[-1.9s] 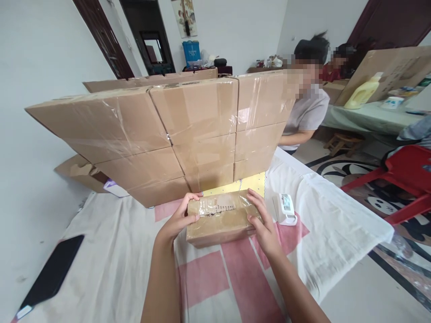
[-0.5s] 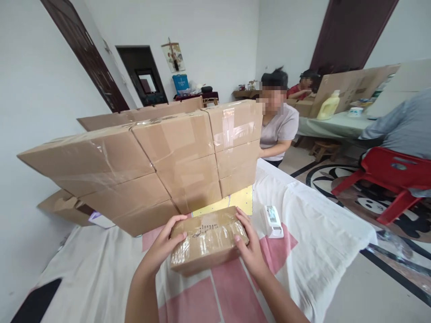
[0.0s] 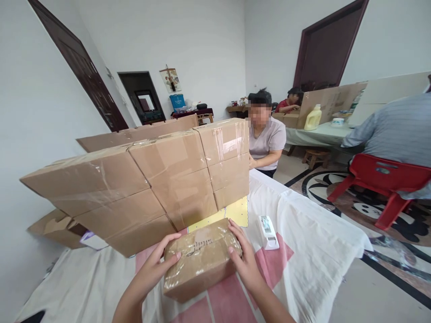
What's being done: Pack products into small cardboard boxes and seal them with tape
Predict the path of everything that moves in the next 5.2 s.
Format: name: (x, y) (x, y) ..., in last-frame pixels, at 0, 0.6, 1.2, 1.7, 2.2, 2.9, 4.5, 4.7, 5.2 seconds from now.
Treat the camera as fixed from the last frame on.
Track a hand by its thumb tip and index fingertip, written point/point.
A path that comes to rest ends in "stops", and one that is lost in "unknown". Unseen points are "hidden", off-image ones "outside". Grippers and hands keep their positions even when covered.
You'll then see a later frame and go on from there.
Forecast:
small cardboard box: (201, 260) (201, 264) (197, 269) (197, 270) (197, 270) (198, 275) hidden (198, 266) (192, 267)
left hand: (182, 251)/(182, 238) (181, 256)/(182, 240) (168, 263)/(168, 241) (162, 266)/(164, 247) (162, 267)/(165, 250) (160, 268)/(162, 248) unknown
right hand: (230, 246)/(228, 228) (230, 246)/(228, 228) (226, 241)/(222, 227) (227, 241)/(223, 225) (226, 241)/(221, 226) (225, 242)/(220, 226) (247, 244)/(240, 241) (286, 230)/(282, 229) (279, 234)/(273, 238)

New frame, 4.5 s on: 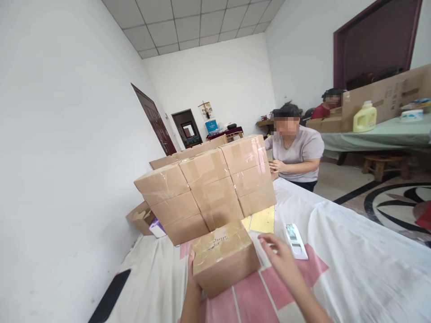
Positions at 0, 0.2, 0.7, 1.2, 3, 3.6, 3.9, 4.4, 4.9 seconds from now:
right hand: (262, 237)/(258, 237) (304, 231)/(302, 233) (303, 240)/(297, 244) unknown

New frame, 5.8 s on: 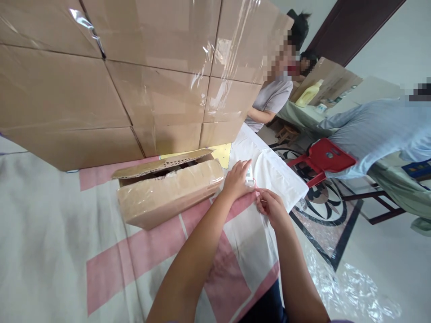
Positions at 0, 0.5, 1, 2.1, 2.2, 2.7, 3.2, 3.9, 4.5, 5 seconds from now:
left hand: (254, 184)/(252, 160) (255, 186)/(254, 163) (252, 185)/(254, 164) (251, 183)/(253, 169) (251, 183)/(253, 169) (249, 176)/(251, 169) (249, 175)/(252, 169) (251, 183)/(253, 170) (247, 187)/(256, 172) (253, 185)/(254, 189)
right hand: (259, 191)/(256, 192) (255, 186)/(254, 195) (252, 187)/(255, 199) (251, 188)/(250, 196) (250, 188)/(250, 196) (248, 194)/(252, 200) (252, 190)/(252, 196) (253, 193)/(255, 198) (255, 194)/(255, 200) (259, 188)/(255, 193)

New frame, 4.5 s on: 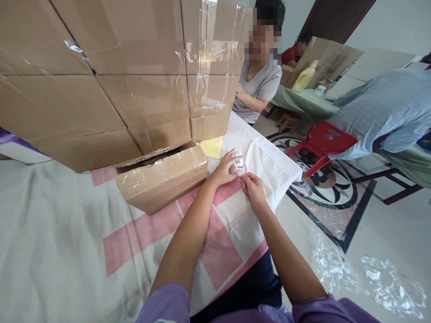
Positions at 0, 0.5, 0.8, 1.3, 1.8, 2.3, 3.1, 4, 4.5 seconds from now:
piece of clear tape: hidden hidden hidden hidden hidden hidden hidden (242, 169) (247, 160)
left hand: (237, 172)/(244, 158) (241, 169)/(242, 173) (240, 171)/(242, 174) (239, 174)/(242, 164) (238, 172)/(242, 157) (237, 172)/(241, 156) (236, 170)/(240, 153) (240, 168)/(241, 169) (247, 154)/(249, 158)
right hand: (242, 177)/(243, 182) (245, 170)/(243, 177) (245, 164)/(243, 176) (239, 169)/(242, 178) (240, 166)/(241, 177) (240, 168)/(241, 177) (239, 169)/(238, 178) (245, 171)/(241, 181) unknown

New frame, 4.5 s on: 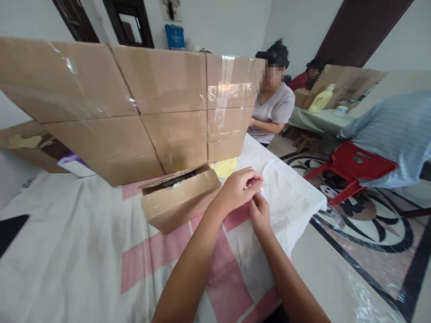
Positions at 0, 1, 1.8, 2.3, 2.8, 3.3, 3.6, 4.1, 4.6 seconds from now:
small cardboard box: (181, 197) (184, 190) (183, 187) stops
piece of clear tape: (259, 188) (173, 175) (160, 184) (161, 185) (161, 186) (161, 187) (162, 185) stops
left hand: (260, 182)/(261, 186) (170, 173)/(175, 165) (154, 184)/(157, 189) (155, 182)/(158, 188) (157, 183)/(159, 189) (155, 185)/(156, 186) (156, 182)/(155, 182) (157, 175)/(159, 175) (160, 182)/(160, 174)

